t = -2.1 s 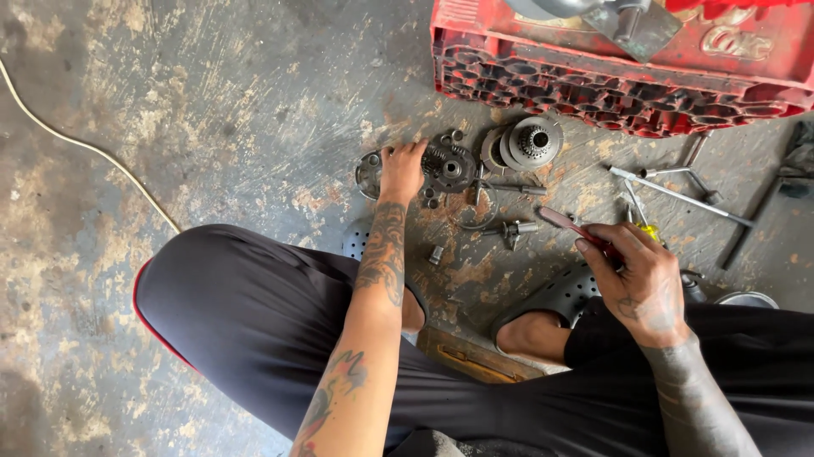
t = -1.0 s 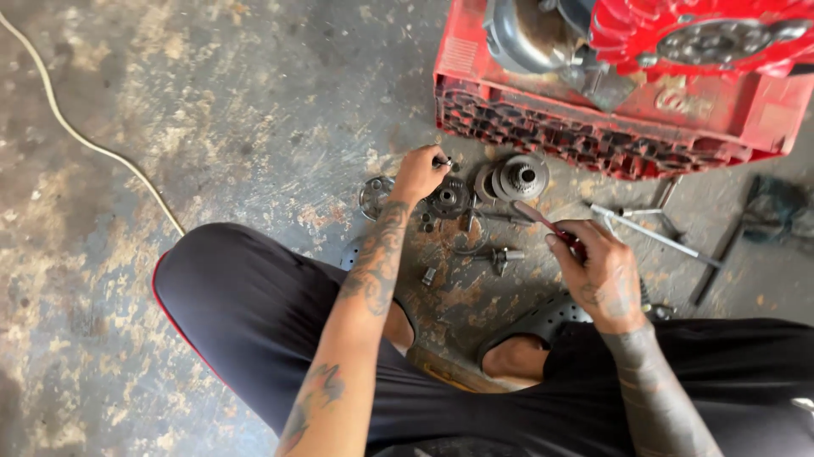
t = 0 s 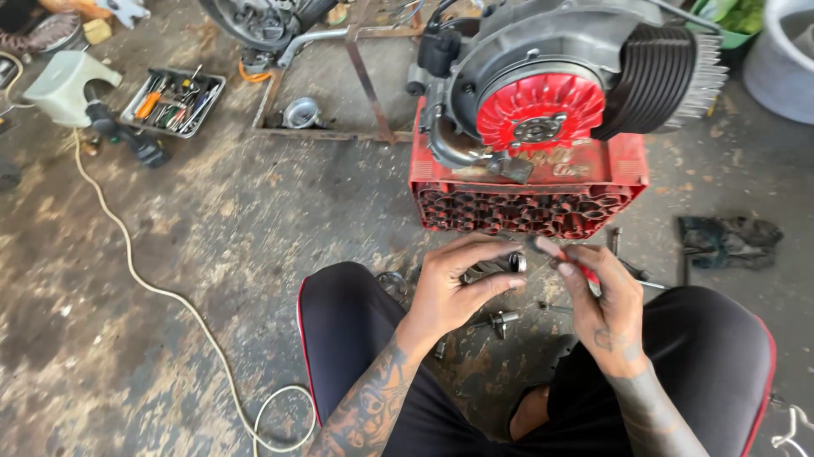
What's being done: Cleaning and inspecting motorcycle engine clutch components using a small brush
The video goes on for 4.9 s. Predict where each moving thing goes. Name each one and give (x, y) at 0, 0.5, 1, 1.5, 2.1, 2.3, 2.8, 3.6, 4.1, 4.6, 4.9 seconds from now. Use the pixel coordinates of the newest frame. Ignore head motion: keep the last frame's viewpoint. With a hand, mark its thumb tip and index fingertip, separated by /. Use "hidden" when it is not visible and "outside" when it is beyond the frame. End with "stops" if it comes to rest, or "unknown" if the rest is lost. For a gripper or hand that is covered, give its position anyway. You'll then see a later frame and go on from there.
red toothbrush: (568, 261) (551, 245) (535, 231) (538, 226) (529, 227) (524, 234) (521, 239) (523, 236) (521, 231) (529, 225) (527, 226)
small cylindrical metal clutch part: (506, 263) (496, 239) (471, 219) (479, 221) (480, 221) (477, 219) (471, 217) (467, 213) (468, 210) (480, 214) (479, 215)
left hand: (521, 283)/(517, 249) (507, 256)/(504, 220) (481, 233)/(479, 204) (481, 239)/(479, 210) (484, 239)/(474, 213) (479, 240)/(468, 216) (475, 237)/(459, 224) (474, 226)/(466, 202) (470, 226)/(467, 196) (476, 226)/(482, 202) (475, 225)/(478, 202)
right hand: (564, 265)/(561, 254) (537, 244)/(533, 237) (524, 229)/(517, 222) (534, 236)/(533, 217) (522, 231)/(523, 224) (521, 244)/(524, 227) (519, 249)/(520, 233) (518, 238)/(516, 232) (517, 235)/(516, 229) (526, 235)/(527, 218) (525, 237)/(525, 218)

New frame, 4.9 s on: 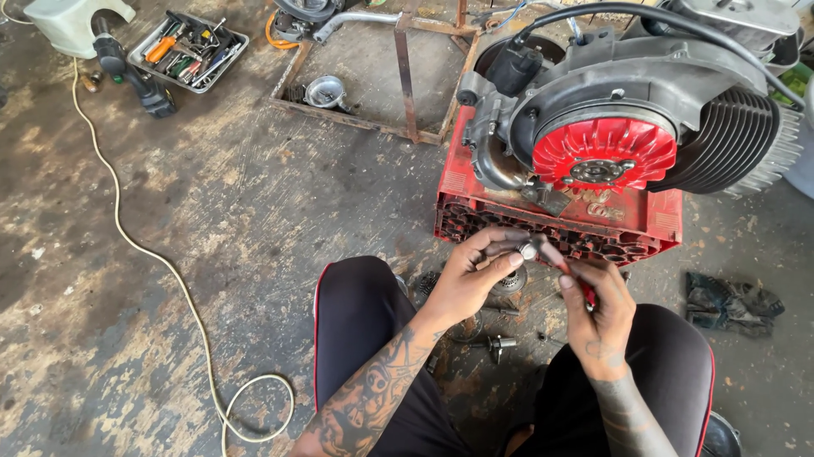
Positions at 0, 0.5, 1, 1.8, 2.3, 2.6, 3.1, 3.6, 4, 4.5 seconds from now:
red toothbrush: (568, 272) (565, 275) (550, 276) stops
small cylindrical metal clutch part: (525, 251) (524, 256) (509, 246) (516, 251) (518, 254) (528, 267) (518, 259) (524, 258) (519, 258) (517, 257)
left hand: (519, 261)/(526, 238) (515, 260)/(526, 244) (501, 249)/(511, 226) (515, 264)/(520, 243) (520, 274)/(529, 242) (522, 287)/(531, 271) (512, 268)/(515, 256) (524, 278)/(527, 260) (519, 273)/(519, 249) (516, 271)/(512, 238)
right hand: (564, 282)/(568, 264) (561, 285)/(563, 269) (546, 288)/(551, 273) (545, 288)/(549, 272) (547, 289)/(548, 274) stops

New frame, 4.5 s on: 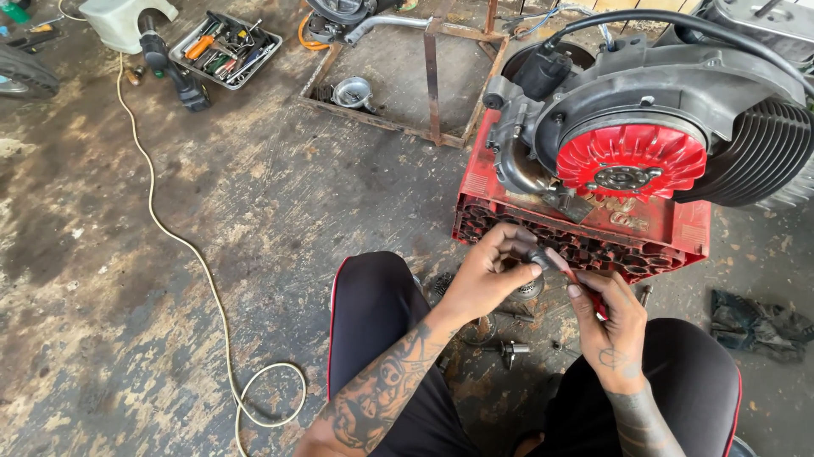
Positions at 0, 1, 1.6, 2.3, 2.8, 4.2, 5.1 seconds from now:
left hand: (535, 274)/(533, 240) (537, 274)/(538, 243) (531, 259)/(538, 238) (535, 271)/(545, 243) (531, 257)/(541, 235) (526, 256)/(533, 241) (537, 268)/(544, 241)

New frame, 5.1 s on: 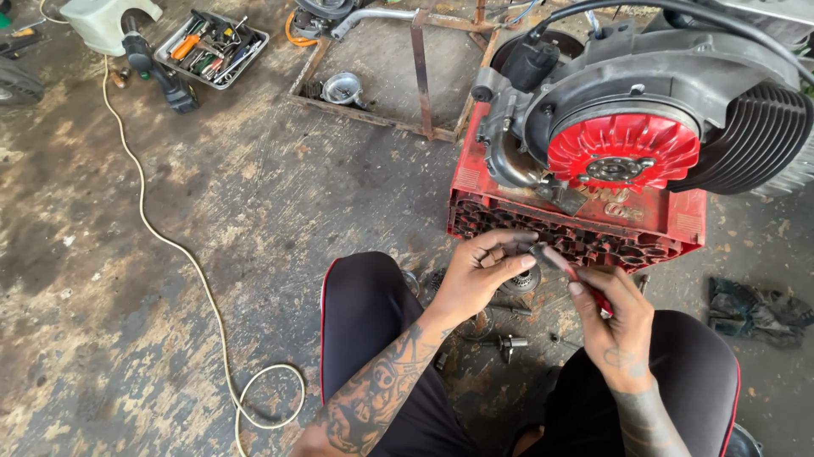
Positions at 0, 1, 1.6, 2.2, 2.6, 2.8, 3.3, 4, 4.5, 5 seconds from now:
left hand: (530, 265)/(536, 237) (527, 266)/(533, 240) (529, 275)/(531, 254) (531, 275)/(533, 246) (529, 274)/(526, 248) (530, 276)/(529, 247) (527, 278)/(523, 251) (523, 274)/(512, 257) (520, 271)/(505, 259) (519, 271)/(500, 258)
right hand: (573, 291)/(578, 272) (568, 292)/(571, 275) (551, 295)/(557, 276) (553, 292)/(557, 274) (560, 287)/(563, 272) (554, 290)/(557, 274) (551, 294)/(556, 275) (557, 292)/(563, 273) (555, 292)/(562, 275) (551, 296)/(558, 280)

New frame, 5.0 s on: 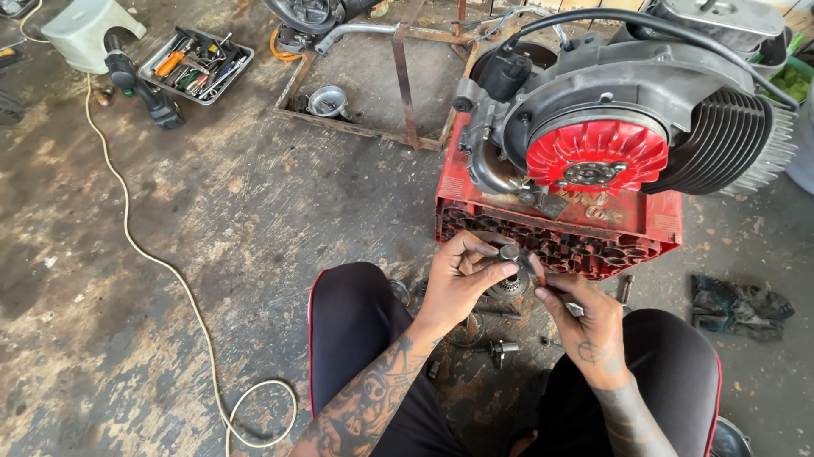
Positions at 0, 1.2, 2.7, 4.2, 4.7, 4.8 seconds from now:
left hand: (508, 273)/(488, 261) (509, 270)/(509, 249) (512, 272)/(517, 243) (508, 271)/(493, 245) (510, 272)/(495, 247) (509, 271)/(505, 242)

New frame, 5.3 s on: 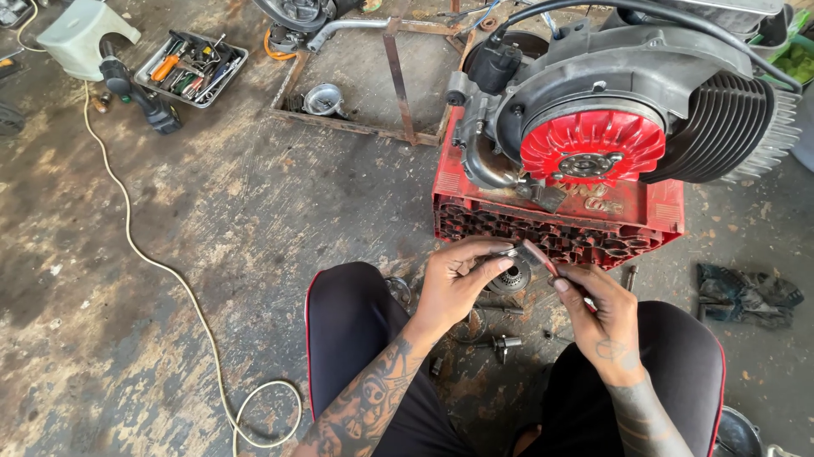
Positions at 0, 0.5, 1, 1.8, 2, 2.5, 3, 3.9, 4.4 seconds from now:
left hand: (508, 266)/(511, 249) (511, 269)/(512, 248) (502, 263)/(502, 239) (504, 270)/(500, 231) (504, 272)/(502, 230) (507, 275)/(507, 230) (501, 273)/(506, 236) (499, 269)/(502, 261) (502, 269)/(505, 241)

